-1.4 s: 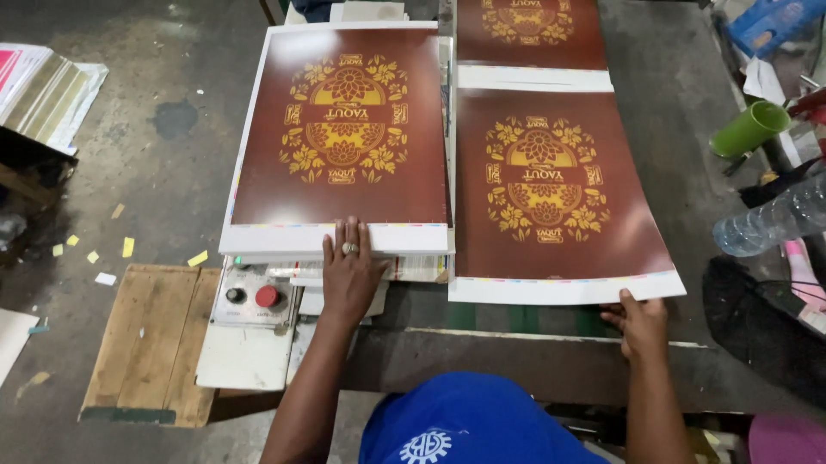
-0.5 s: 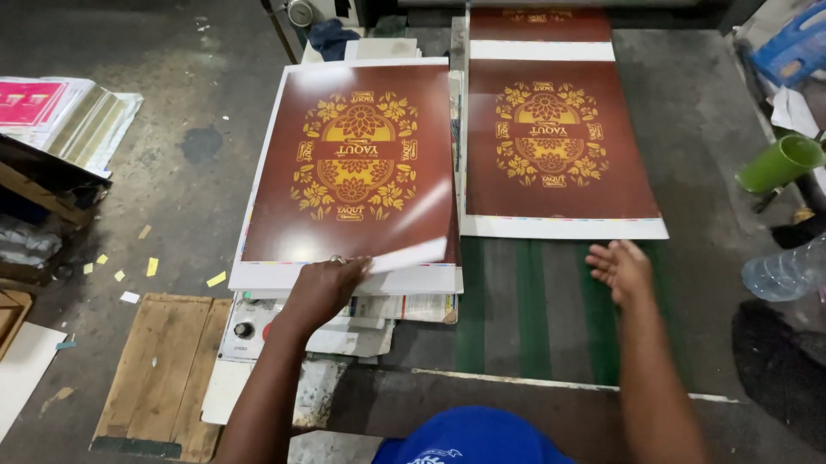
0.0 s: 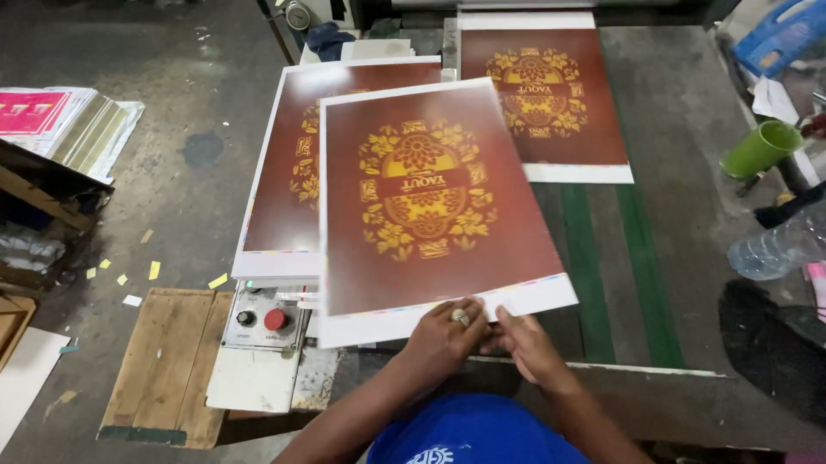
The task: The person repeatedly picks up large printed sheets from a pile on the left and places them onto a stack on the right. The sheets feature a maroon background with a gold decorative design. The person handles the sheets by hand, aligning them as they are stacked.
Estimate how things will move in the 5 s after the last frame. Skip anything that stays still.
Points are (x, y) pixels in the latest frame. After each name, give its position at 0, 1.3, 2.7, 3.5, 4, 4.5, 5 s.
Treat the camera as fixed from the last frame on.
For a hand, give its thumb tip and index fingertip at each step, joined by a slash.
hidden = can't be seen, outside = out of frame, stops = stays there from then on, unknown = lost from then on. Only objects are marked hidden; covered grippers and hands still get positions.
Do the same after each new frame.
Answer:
maroon and gold printed sheet: (426, 196) (511, 209) (511, 209) (511, 209) hidden hidden hidden
maroon and gold printed sheet: (310, 152) (343, 170) (566, 311) (489, 292) stops
maroon and gold printed sheet: hidden hidden (335, 178) (360, 282) (419, 401) (506, 356) (534, 344)
maroon and gold printed sheet: hidden hidden hidden (338, 110) (338, 110) (338, 179) (344, 222)
left hand: (478, 327)/(481, 308) (362, 260)/(363, 256) (350, 253)/(350, 249) (465, 370)/(461, 358) (400, 299)/(391, 273) (369, 264)/(369, 252) (357, 314)/(360, 308)
right hand: (502, 318)/(489, 311) (606, 289)/(601, 283) (681, 403)/(685, 392) (540, 366)/(533, 345) (623, 369)/(624, 359) (686, 400)/(683, 392) (664, 398)/(664, 392)

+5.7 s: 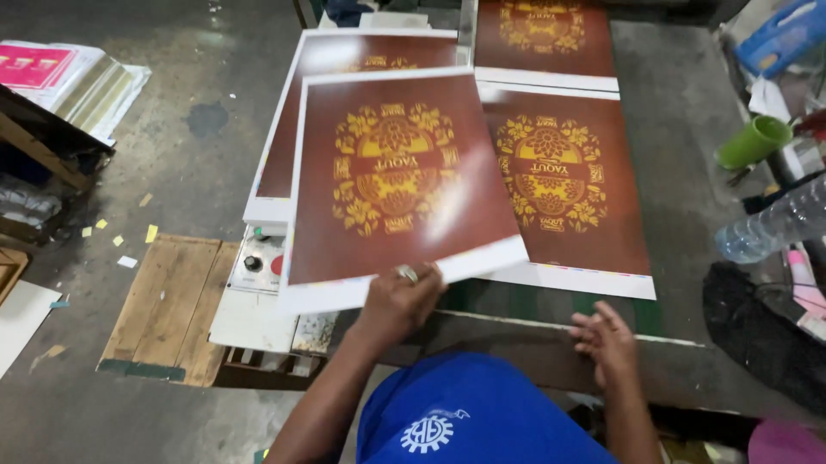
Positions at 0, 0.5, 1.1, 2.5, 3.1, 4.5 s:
maroon and gold printed sheet: (396, 175) (452, 205) (561, 231) (538, 31) stops
maroon and gold printed sheet: (361, 58) (361, 58) (369, 114) (396, 116) (516, 195) (562, 167)
maroon and gold printed sheet: hidden hidden hidden (361, 36) (361, 36) (395, 127)
left hand: (436, 284)/(434, 273) (454, 283)/(453, 271) (380, 222)/(371, 202) (459, 271)/(457, 256) (389, 221)/(376, 192) (368, 248)/(369, 237)
right hand: (596, 316)/(599, 304) (547, 315)/(542, 308) (656, 360)/(656, 352) (565, 308)/(563, 295) (619, 320)/(619, 310) (607, 296)/(600, 294)

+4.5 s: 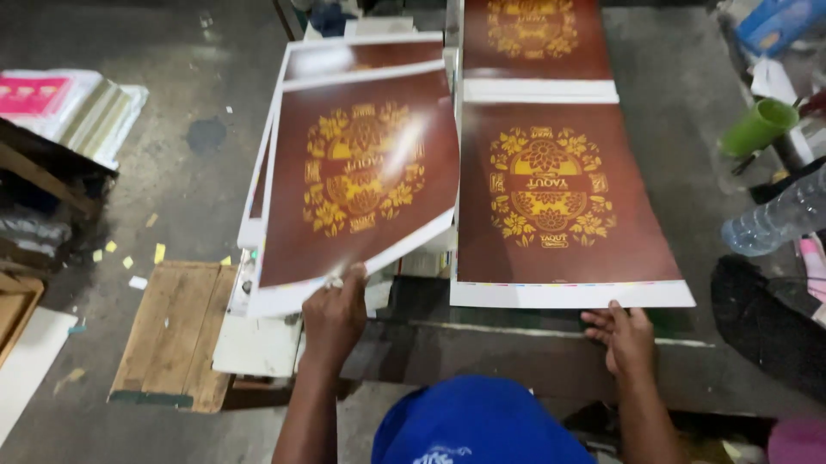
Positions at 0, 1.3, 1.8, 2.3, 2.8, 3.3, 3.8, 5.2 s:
maroon and gold printed sheet: (550, 189) (564, 73) (564, 73) (564, 73) (564, 73) (564, 73) hidden hidden
maroon and gold printed sheet: (364, 174) (595, 275) (584, 266) (560, 219) (481, 168) stops
maroon and gold printed sheet: (361, 57) (346, 141) (352, 129) (356, 153) (364, 150) (487, 197) (573, 230) (524, 89)
maroon and gold printed sheet: hidden hidden hidden hidden (127, 234) (127, 234) (250, 174) (345, 224)
left hand: (360, 279)/(360, 267) (362, 251)/(350, 224) (355, 251)/(347, 222) (349, 240)/(343, 244) (385, 260)/(386, 241) (366, 261)/(355, 239) (330, 247)/(329, 239) (442, 332)/(444, 296)
right hand: (615, 301)/(607, 299) (656, 375)/(658, 366) (642, 381)/(650, 367) (602, 302)/(606, 293) (511, 284)/(511, 270) unknown

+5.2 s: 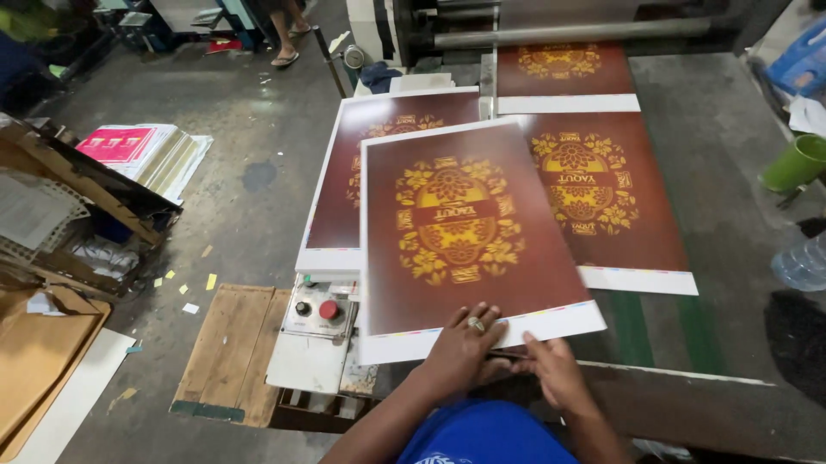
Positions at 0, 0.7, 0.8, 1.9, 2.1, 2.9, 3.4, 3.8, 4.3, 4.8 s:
maroon and gold printed sheet: (462, 229) (604, 263) (616, 266) (607, 109) stops
maroon and gold printed sheet: (351, 168) (402, 171) (407, 168) (439, 196) (470, 217) (607, 263) (634, 265) (626, 250) (583, 115) (583, 115)
maroon and gold printed sheet: hidden hidden hidden (425, 106) (425, 106) (425, 106) (443, 163) (448, 171) (441, 174) (496, 227)
left hand: (497, 356)/(498, 319) (395, 273)/(389, 248) (394, 264)/(388, 250) (429, 294)/(431, 283) (489, 335)/(489, 326) (411, 278)/(405, 247) (394, 248)/(395, 245) (405, 277)/(408, 268) (419, 282)/(422, 270) (499, 339)/(495, 322)
right hand: (532, 337)/(525, 327) (697, 408)/(699, 396) (704, 417)/(705, 407) (656, 348)/(662, 337) (584, 352)/(585, 336) (684, 399)/(686, 387) (704, 419)/(706, 412) (693, 407)/(697, 402) (655, 336)/(661, 331) (555, 349)/(547, 343)

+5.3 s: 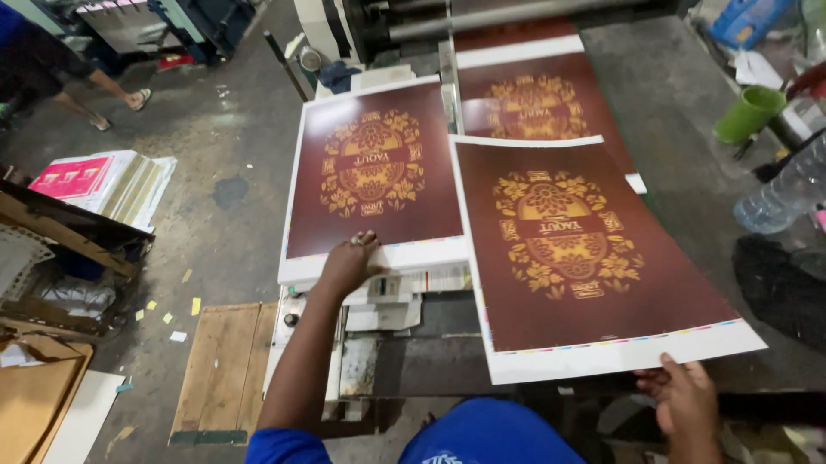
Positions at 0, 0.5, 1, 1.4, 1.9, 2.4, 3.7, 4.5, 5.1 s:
maroon and gold printed sheet: (570, 242) (585, 242) (574, 197) (542, 146) (542, 146) (542, 146) (542, 146) hidden hidden
maroon and gold printed sheet: (372, 168) (392, 159) (392, 178) (392, 186) (454, 216) (556, 234) (557, 186) (514, 78) (514, 78)
maroon and gold printed sheet: hidden (366, 99) (366, 99) (366, 99) (366, 99) (366, 99) (373, 199) (450, 233) (550, 232)
left hand: (385, 272)/(375, 245) (362, 234)/(362, 231) (381, 280)/(387, 270) (407, 290)/(409, 279) (475, 313)/(472, 298) (396, 275)/(384, 243) (402, 284)/(402, 276) (437, 305)/(436, 299) (391, 277)/(378, 251)
right hand: (665, 356)/(661, 350) (673, 377)/(670, 369) (649, 337)/(647, 330) (615, 310)/(619, 300) (554, 319)/(549, 312) (658, 346)/(658, 336) (636, 291)/(633, 287) (561, 333)/(558, 328) (650, 369)/(659, 357)

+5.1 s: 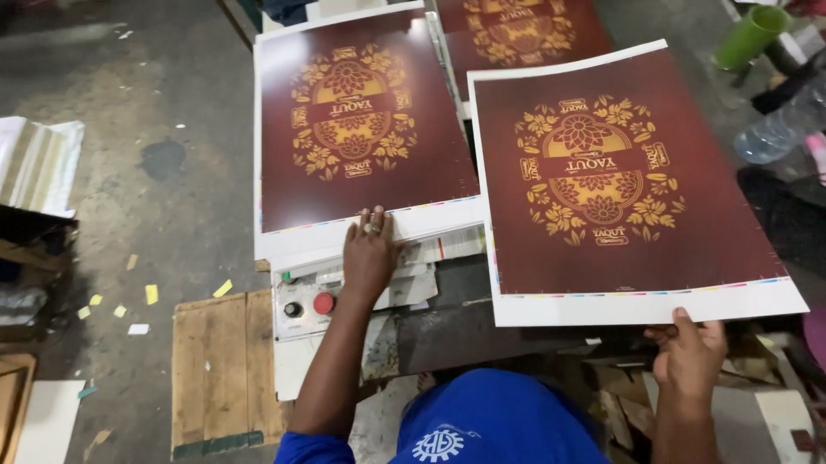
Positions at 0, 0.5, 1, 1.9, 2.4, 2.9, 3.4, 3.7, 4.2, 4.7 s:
maroon and gold printed sheet: (601, 178) (682, 163) (663, 124) outside outside outside outside outside hidden hidden
maroon and gold printed sheet: (351, 119) (390, 111) (429, 100) (583, 79) (631, 104) (642, 136) (623, 98) (610, 76) outside outside
maroon and gold printed sheet: hidden hidden hidden (327, 127) (327, 127) (400, 123) (399, 133) (403, 130) (505, 149) (575, 151)
left hand: (403, 241)/(385, 213) (389, 234)/(391, 213) (392, 230)/(395, 220) (478, 235)/(480, 219) (458, 217)/(431, 203) (412, 231)/(408, 217) (417, 248)/(410, 229) (414, 244)/(413, 228) (532, 253)/(532, 234) (468, 239)/(441, 210)
right hand: (679, 307)/(686, 294) (751, 286)/(755, 275) (696, 252)/(698, 240) (558, 211)/(549, 200) (633, 235)/(630, 227) (646, 258)/(640, 251) (626, 198)/(620, 195) (607, 169)/(601, 168) (556, 245)/(539, 235) (646, 254)/(647, 244)

